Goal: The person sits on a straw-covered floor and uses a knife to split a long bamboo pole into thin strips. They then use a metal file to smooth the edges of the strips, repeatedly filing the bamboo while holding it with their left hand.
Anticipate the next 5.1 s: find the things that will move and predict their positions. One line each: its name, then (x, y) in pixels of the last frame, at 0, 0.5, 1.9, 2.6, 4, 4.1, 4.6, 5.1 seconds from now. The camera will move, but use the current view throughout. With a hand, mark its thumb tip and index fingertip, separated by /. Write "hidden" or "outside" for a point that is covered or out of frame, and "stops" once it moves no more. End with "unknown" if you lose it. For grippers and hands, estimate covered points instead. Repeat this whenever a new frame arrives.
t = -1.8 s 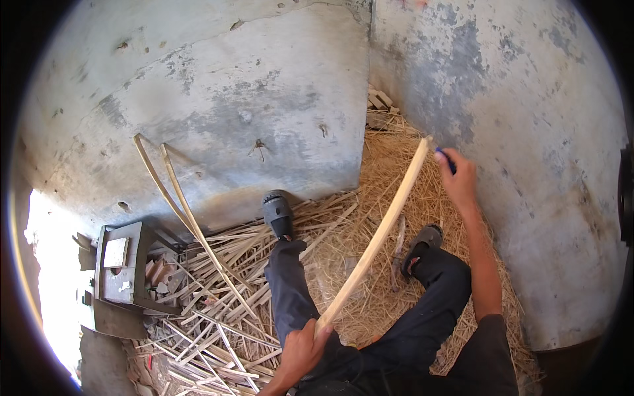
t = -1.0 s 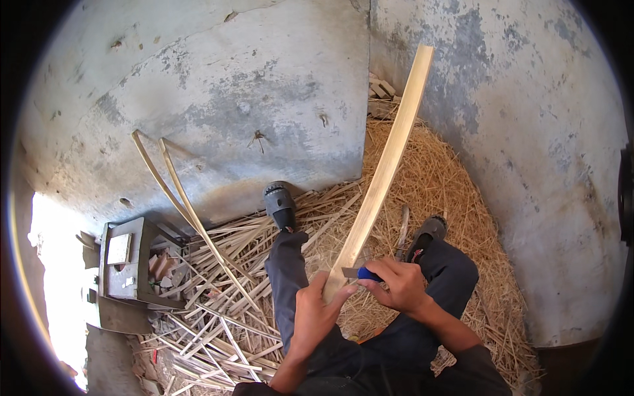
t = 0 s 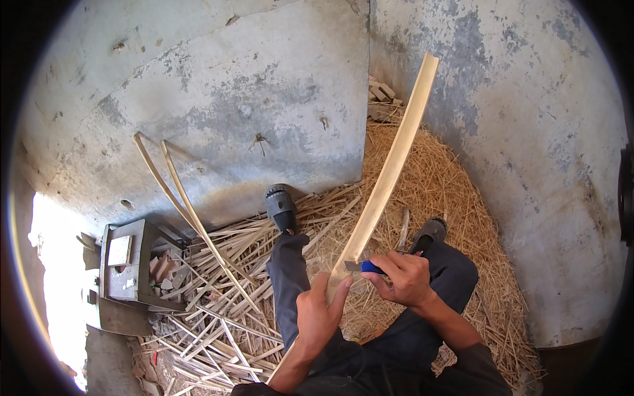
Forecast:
wide bamboo strip: (369, 220) (368, 226) (373, 223) (373, 244) (383, 209) (382, 207) (380, 205) (377, 202)
blue utility knife: (369, 266) (374, 264) (365, 281) (434, 225) (382, 269) (382, 269) (398, 256) (406, 249)
left hand: (349, 282)/(336, 284) (345, 293)/(329, 294) (351, 291)/(337, 295) (343, 310)/(333, 312) (344, 264)/(357, 249) (344, 264)/(357, 248) (342, 263)/(358, 249) (358, 275)/(353, 259)
right hand: (365, 274)/(375, 261) (373, 262)/(383, 251) (359, 290)/(369, 274) (429, 226)/(431, 218) (383, 272)/(389, 278) (383, 272)/(389, 278) (396, 247)/(389, 256) (409, 250)/(399, 243)

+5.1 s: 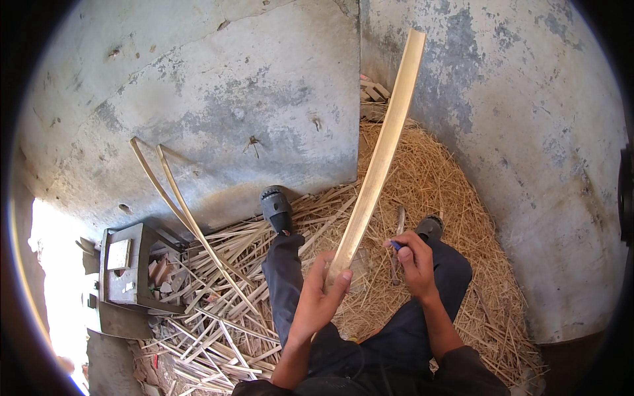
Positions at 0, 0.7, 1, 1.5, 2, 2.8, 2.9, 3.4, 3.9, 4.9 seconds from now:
wide bamboo strip: (368, 201) (372, 206) (371, 211) (372, 216) (369, 219) (367, 248) (365, 248) (348, 275) (277, 266) (253, 263)
blue utility knife: (397, 247) (369, 278) (376, 268) (378, 266) (362, 273) (410, 215) (406, 213) (449, 124) (423, 207) (363, 324)
left hand: (349, 274)/(345, 257) (352, 276)/(342, 265) (349, 276)/(341, 274) (350, 282)/(339, 282) (344, 287)/(333, 288) (336, 318)/(324, 319) (333, 318)/(322, 320) (315, 342)/(305, 344) (272, 304)/(260, 299) (300, 265)/(300, 264)
right hand: (400, 248)/(391, 241) (362, 280)/(370, 263) (368, 271)/(377, 255) (370, 270)/(379, 255) (368, 271)/(375, 257) (407, 214)/(415, 203) (405, 210)/(414, 196) (438, 120)/(445, 125) (368, 240)/(371, 241) (388, 275)/(397, 275)

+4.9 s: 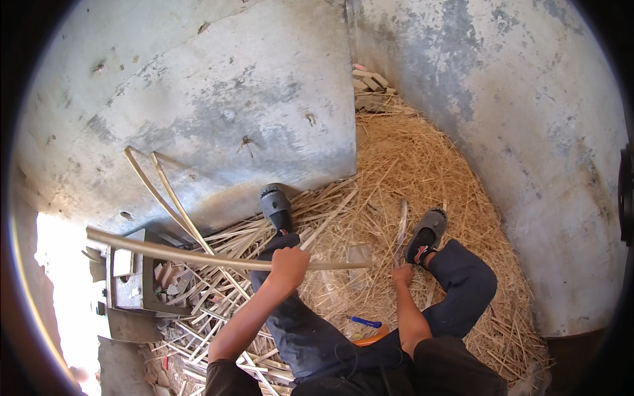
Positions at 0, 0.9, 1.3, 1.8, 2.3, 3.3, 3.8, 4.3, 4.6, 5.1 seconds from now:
wide bamboo strip: (253, 264) (278, 222) (282, 193) (308, 167) (325, 171) (340, 170) (335, 170) (348, 171) (338, 175) (320, 162)
long machete: (400, 238) (405, 236) (407, 238) (392, 248) (397, 246) (377, 265) (369, 264) (390, 268) (391, 252) (357, 273)
left hand: (300, 265)/(300, 264) (302, 237)/(302, 226) (308, 209)/(309, 212) (326, 202)/(325, 203) (339, 215)/(345, 206) (347, 192)/(364, 176) (341, 192)/(354, 178) (355, 140)/(365, 113) (330, 94)/(357, 97) (304, 69)/(317, 110)
right hand: (394, 270)/(403, 269) (394, 269)/(397, 266) (392, 268)/(399, 269) (381, 266)/(384, 270) (381, 261)/(382, 264) (406, 229)/(406, 222) (389, 227)/(385, 200) (411, 250)/(416, 250) (433, 243)/(441, 242) (398, 265)/(390, 260)

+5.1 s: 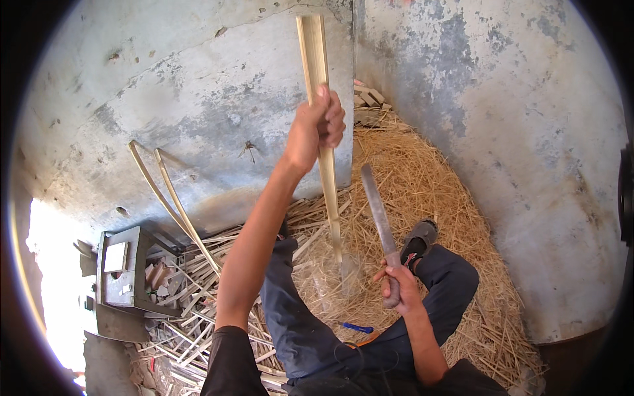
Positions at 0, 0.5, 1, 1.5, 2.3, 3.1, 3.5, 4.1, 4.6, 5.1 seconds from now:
wide bamboo strip: (327, 163) (343, 174) (351, 177) (341, 183) (335, 185) (331, 187) (328, 185) (323, 186) (325, 189) (328, 189)
long machete: (381, 223) (374, 222) (358, 235) (353, 231) (369, 209) (345, 231) (355, 225) (353, 222) (357, 217) (359, 218)
left hand: (319, 80)/(326, 117) (341, 94)/(345, 133) (352, 101)/(354, 139) (332, 102)/(339, 139) (329, 108)/(340, 140) (320, 112)/(330, 148) (316, 112)/(326, 147) (308, 112)/(320, 142) (308, 117)/(321, 151) (314, 117)/(327, 152)
right hand: (391, 266)/(382, 263) (363, 267)/(360, 264) (358, 267)/(354, 274) (354, 270)/(352, 274) (353, 264)/(352, 267) (343, 267)/(344, 273) (365, 253)/(362, 265) (349, 263)/(353, 275) (352, 261)/(356, 273) (351, 263)/(355, 270)

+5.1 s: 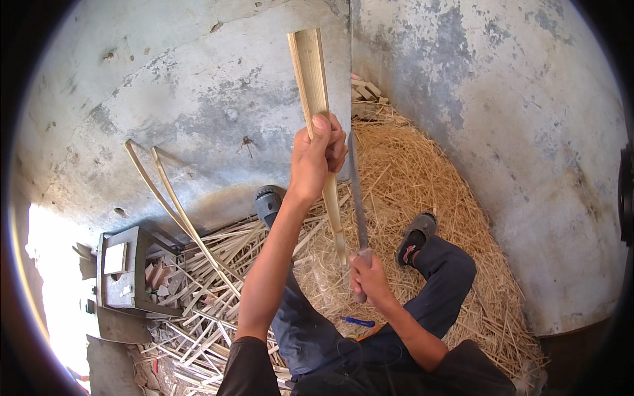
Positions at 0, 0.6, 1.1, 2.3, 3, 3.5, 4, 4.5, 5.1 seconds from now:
long machete: (360, 212) (379, 195) (374, 194) (345, 230) (346, 232) (345, 236) (342, 229) (344, 249) (342, 257)
left hand: (314, 110)/(327, 145) (323, 108)/(332, 143) (335, 114)/(342, 138) (316, 110)/(328, 143) (325, 114)/(340, 143) (317, 117)/(329, 150) (310, 115)/(320, 147) (312, 117)/(323, 151) (332, 135)/(335, 160)
right hand: (353, 257)/(357, 264) (352, 254)/(357, 265) (350, 253)/(354, 260) (341, 270)/(346, 272) (338, 267)/(344, 268) (337, 266)/(342, 266) (334, 260)/(339, 262) (340, 272)/(344, 274) (338, 274)/(340, 273)

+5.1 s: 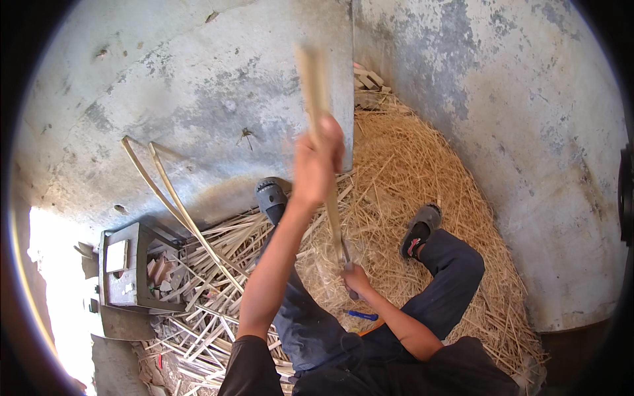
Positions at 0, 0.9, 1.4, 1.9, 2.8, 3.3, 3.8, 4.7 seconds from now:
wide bamboo strip: (328, 188) (313, 205) (309, 205) (227, 256) (246, 279) (245, 275) (241, 270) (299, 181)
long machete: (345, 250) (334, 248) (341, 263) (321, 228) (372, 179) (372, 179) (403, 177) (364, 209)
left hand: (336, 126)/(339, 152) (297, 161)/(314, 183) (287, 164)/(303, 186) (133, 270)/(165, 270) (112, 378)/(130, 371) (113, 374)/(130, 367) (111, 385)/(124, 379) (240, 127)/(282, 156)
right hand: (340, 267)/(343, 267) (335, 272)/(339, 277) (337, 279)/(341, 285) (339, 268)/(341, 262) (404, 212)/(406, 202) (395, 218)/(403, 220) (407, 205)/(410, 207) (377, 242)/(365, 259)

